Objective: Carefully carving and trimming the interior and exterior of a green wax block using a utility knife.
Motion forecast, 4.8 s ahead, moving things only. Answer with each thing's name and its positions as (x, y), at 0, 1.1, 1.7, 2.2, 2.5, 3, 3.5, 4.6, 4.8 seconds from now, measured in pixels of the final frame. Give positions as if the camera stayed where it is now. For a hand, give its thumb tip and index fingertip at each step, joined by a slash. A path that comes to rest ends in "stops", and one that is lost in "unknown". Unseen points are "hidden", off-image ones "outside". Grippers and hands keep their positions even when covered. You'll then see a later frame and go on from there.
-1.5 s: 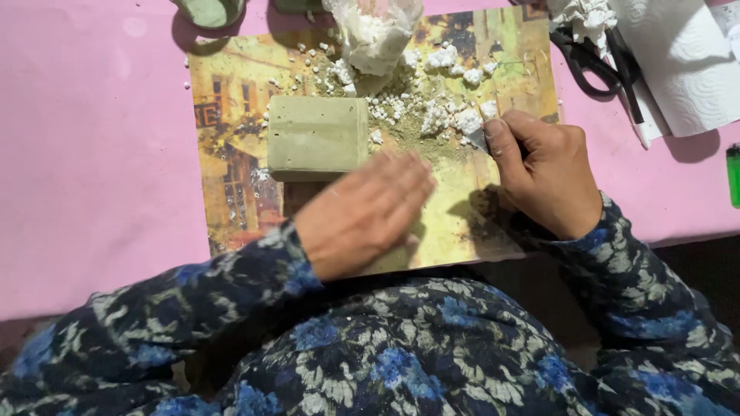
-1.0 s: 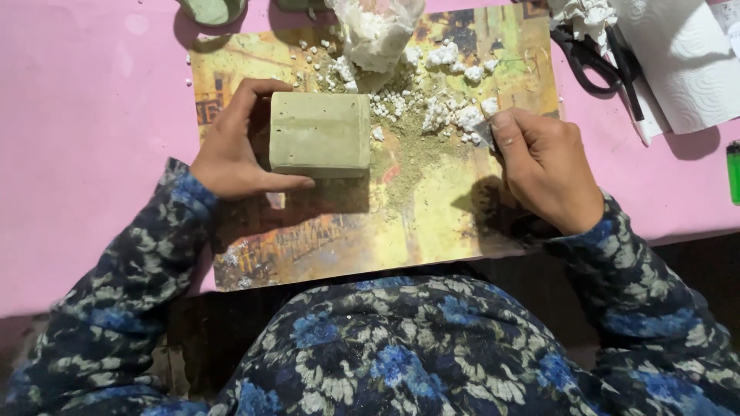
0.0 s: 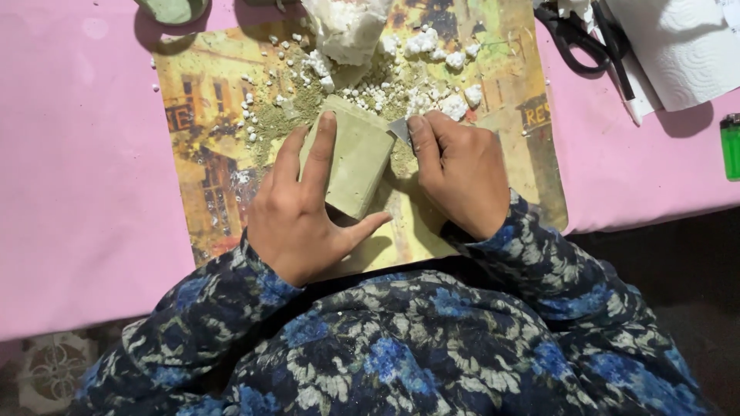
green carved wax block: (348, 158) (345, 147) (344, 147) (345, 147) (346, 146) (349, 145) (348, 142) (347, 132) (347, 133)
utility knife blade: (401, 129) (393, 114) (373, 143) (378, 128) (374, 132) (394, 98) (403, 93) (420, 146) (372, 166)
left hand: (383, 214)/(325, 112) (371, 197)/(305, 94) (372, 195)/(303, 91) (372, 197)/(304, 91) (373, 197)/(304, 91) (374, 196)/(311, 92) (375, 191)/(311, 87) (384, 184)/(318, 81) (381, 187)/(318, 85)
right hand: (414, 119)/(422, 141) (405, 106)/(417, 131) (383, 142)/(399, 153) (384, 128)/(416, 149) (374, 133)/(409, 152) (401, 95)/(432, 122) (414, 84)/(436, 114) (430, 155)/(429, 174) (387, 174)/(403, 183)

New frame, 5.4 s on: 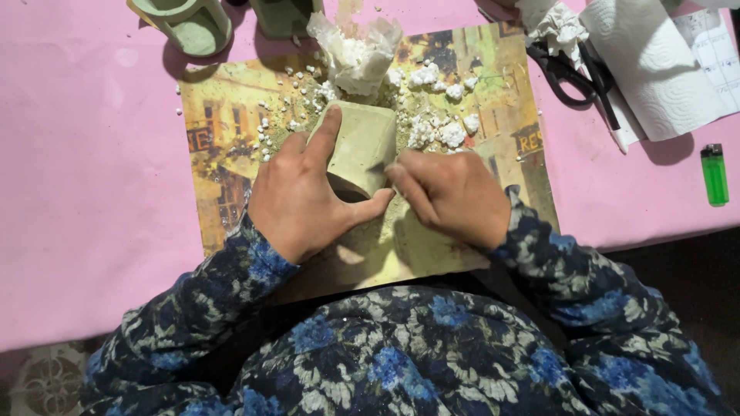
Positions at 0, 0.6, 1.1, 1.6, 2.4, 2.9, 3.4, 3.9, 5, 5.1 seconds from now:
green carved wax block: (356, 151) (354, 152) (358, 155) (349, 137) (332, 163) (328, 166) (336, 171) (359, 183) (382, 195) (385, 194)
utility knife blade: (379, 169) (379, 157) (399, 116) (411, 121) (397, 232) (402, 213) (390, 206) (405, 157) (412, 189) (400, 213)
left hand: (386, 201)/(331, 105) (386, 201)/(330, 106) (389, 203)/(335, 107) (370, 176)/(319, 98) (306, 125)/(315, 150) (277, 127)/(339, 147) (280, 139)/(342, 156) (314, 158)/(346, 160) (376, 257)/(374, 189) (376, 256)/(379, 193)
right hand: (394, 173)/(409, 180) (393, 164)/(402, 169) (409, 125)/(432, 144) (421, 129)/(437, 151) (403, 237)/(397, 153) (393, 218)/(380, 142) (398, 214)/(366, 143) (402, 177)/(416, 167) (426, 197)/(434, 201) (412, 218)/(423, 222)

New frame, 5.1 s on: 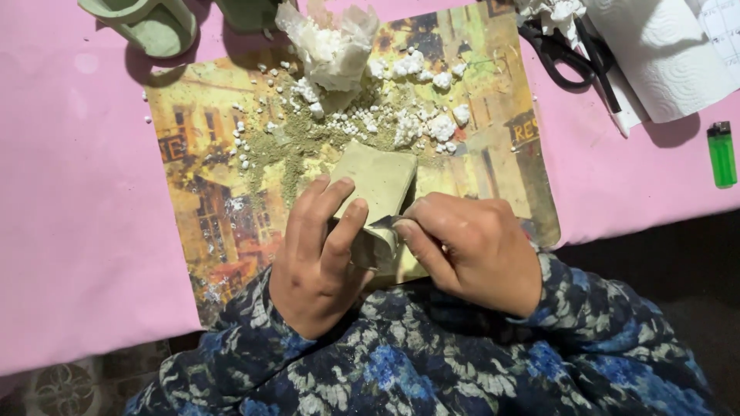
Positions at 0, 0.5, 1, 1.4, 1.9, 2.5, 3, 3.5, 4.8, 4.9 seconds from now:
utility knife blade: (386, 222) (391, 202) (403, 164) (411, 144) (406, 184) (408, 133) (393, 175) (398, 149) (392, 172) (392, 185)
left hand: (365, 263)/(362, 203) (368, 268)/(354, 200) (371, 268)/(360, 201) (372, 267)/(362, 199) (373, 265)/(353, 195) (374, 263)/(346, 192) (373, 261)/(343, 193) (373, 261)/(343, 194) (375, 260)/(351, 188) (375, 260)/(351, 188)
right hand: (398, 227)/(411, 229) (406, 206)/(421, 211) (414, 171)/(436, 178) (424, 149)/(444, 162) (419, 188)/(429, 199) (418, 138)/(439, 157) (406, 181)/(421, 191) (412, 156)/(428, 174) (403, 179)/(419, 189) (405, 194)/(418, 197)

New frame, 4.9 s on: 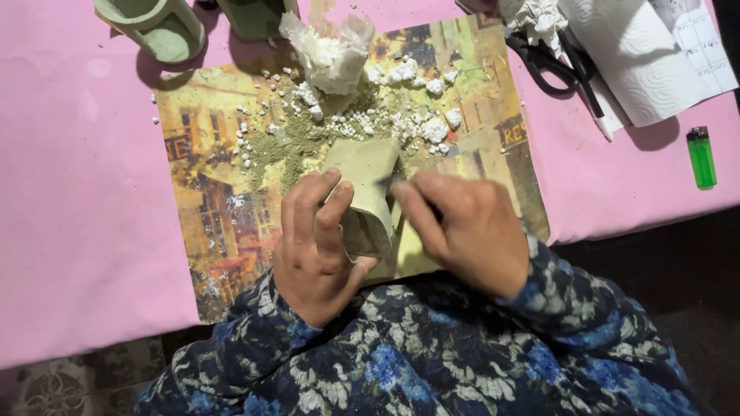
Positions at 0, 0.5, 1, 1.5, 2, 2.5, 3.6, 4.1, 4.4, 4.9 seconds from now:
green carved wax block: (362, 199) (364, 197) (363, 196) (364, 194) (363, 198) (363, 197) (323, 173) (317, 176) (318, 181) (329, 188)
utility knife blade: (387, 183) (390, 173) (381, 203) (381, 203) (383, 201) (390, 183) (411, 163) (383, 142) (392, 144) (390, 178)
left hand: (371, 257)/(348, 184) (372, 257)/(352, 183) (373, 255)/(350, 180) (372, 257)/(351, 182) (374, 256)/(351, 182) (373, 257)/(350, 184) (354, 208)/(282, 151) (358, 216)/(266, 160) (351, 231)/(267, 159) (333, 243)/(282, 177)
right hand: (400, 191)/(412, 195) (400, 181)/(421, 193) (393, 210)/(415, 216) (392, 210)/(413, 214) (397, 205)/(409, 214) (400, 188)/(418, 198) (423, 164)/(432, 186) (391, 146)/(409, 164) (402, 147)/(415, 162) (401, 181)/(415, 196)

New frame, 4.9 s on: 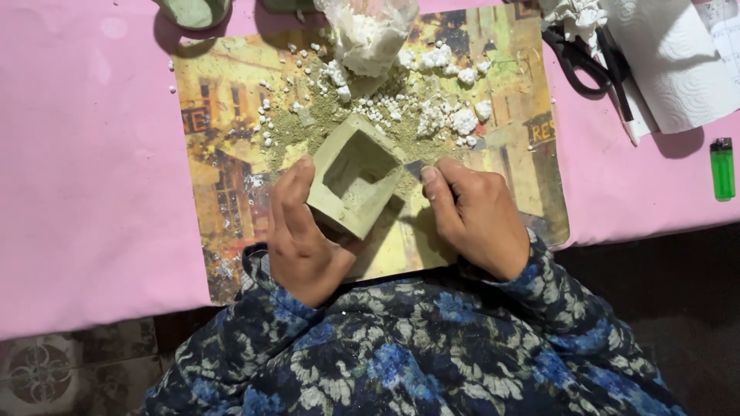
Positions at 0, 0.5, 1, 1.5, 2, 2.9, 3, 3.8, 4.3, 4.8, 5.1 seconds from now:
green carved wax block: (353, 177) (341, 179) (345, 182) (343, 177) (335, 165) (330, 161) (330, 162) (337, 165) stops
utility knife blade: (415, 170) (390, 196) (388, 168) (405, 136) (391, 187) (374, 130) (345, 188) (370, 155) (354, 199) (357, 186) (359, 183)
left hand: (352, 233)/(307, 162) (372, 236)/(294, 162) (372, 234)/(297, 163) (372, 231)/(297, 162) (375, 215)/(286, 150) (371, 211)/(282, 149) (368, 214)/(281, 150) (376, 214)/(286, 148) (374, 211)/(291, 144) stops
right hand: (427, 173)/(439, 189) (404, 200)/(421, 216) (399, 173)/(426, 189) (415, 143)/(440, 158) (403, 194)/(412, 200) (386, 146)/(408, 159) (354, 196)/(379, 204) (379, 164)/(406, 176) (368, 206)/(385, 208) (371, 191)/(381, 199) (375, 188)/(382, 194)

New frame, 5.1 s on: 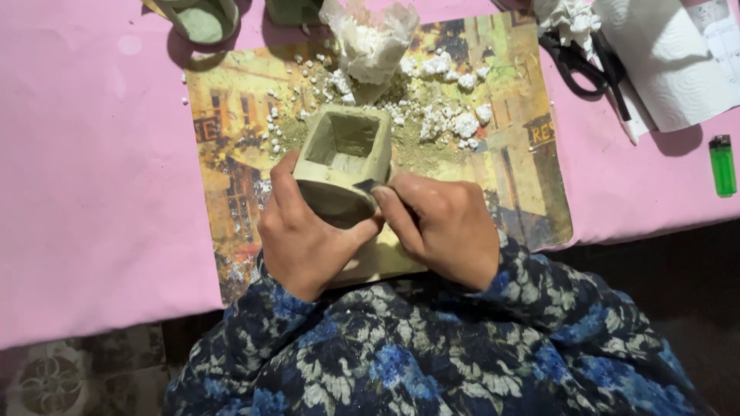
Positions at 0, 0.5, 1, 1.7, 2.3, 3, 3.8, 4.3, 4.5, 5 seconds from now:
green carved wax block: (342, 163) (345, 166) (349, 161) (353, 165) (357, 167) (351, 170) (335, 168) (324, 167) (325, 169) (324, 160)
utility knife blade: (365, 185) (370, 180) (371, 178) (393, 157) (418, 135) (429, 147) (360, 183) (351, 157) (373, 113) (353, 166)
left hand: (381, 208)/(296, 146) (381, 210)/(299, 143) (382, 212)/(303, 146) (390, 214)/(310, 151) (386, 218)/(308, 154) (385, 237)/(385, 197) (366, 209)/(272, 133) (354, 208)/(265, 139) (352, 206)/(265, 138) (355, 201)/(264, 134)
right hand: (381, 190)/(388, 195) (387, 178)/(408, 190) (381, 192)/(395, 198) (405, 158)/(425, 172) (426, 142)/(437, 161) (439, 152)/(447, 169) (371, 187)/(391, 195) (356, 165)/(383, 174) (383, 114)/(407, 133) (375, 160)/(384, 166)

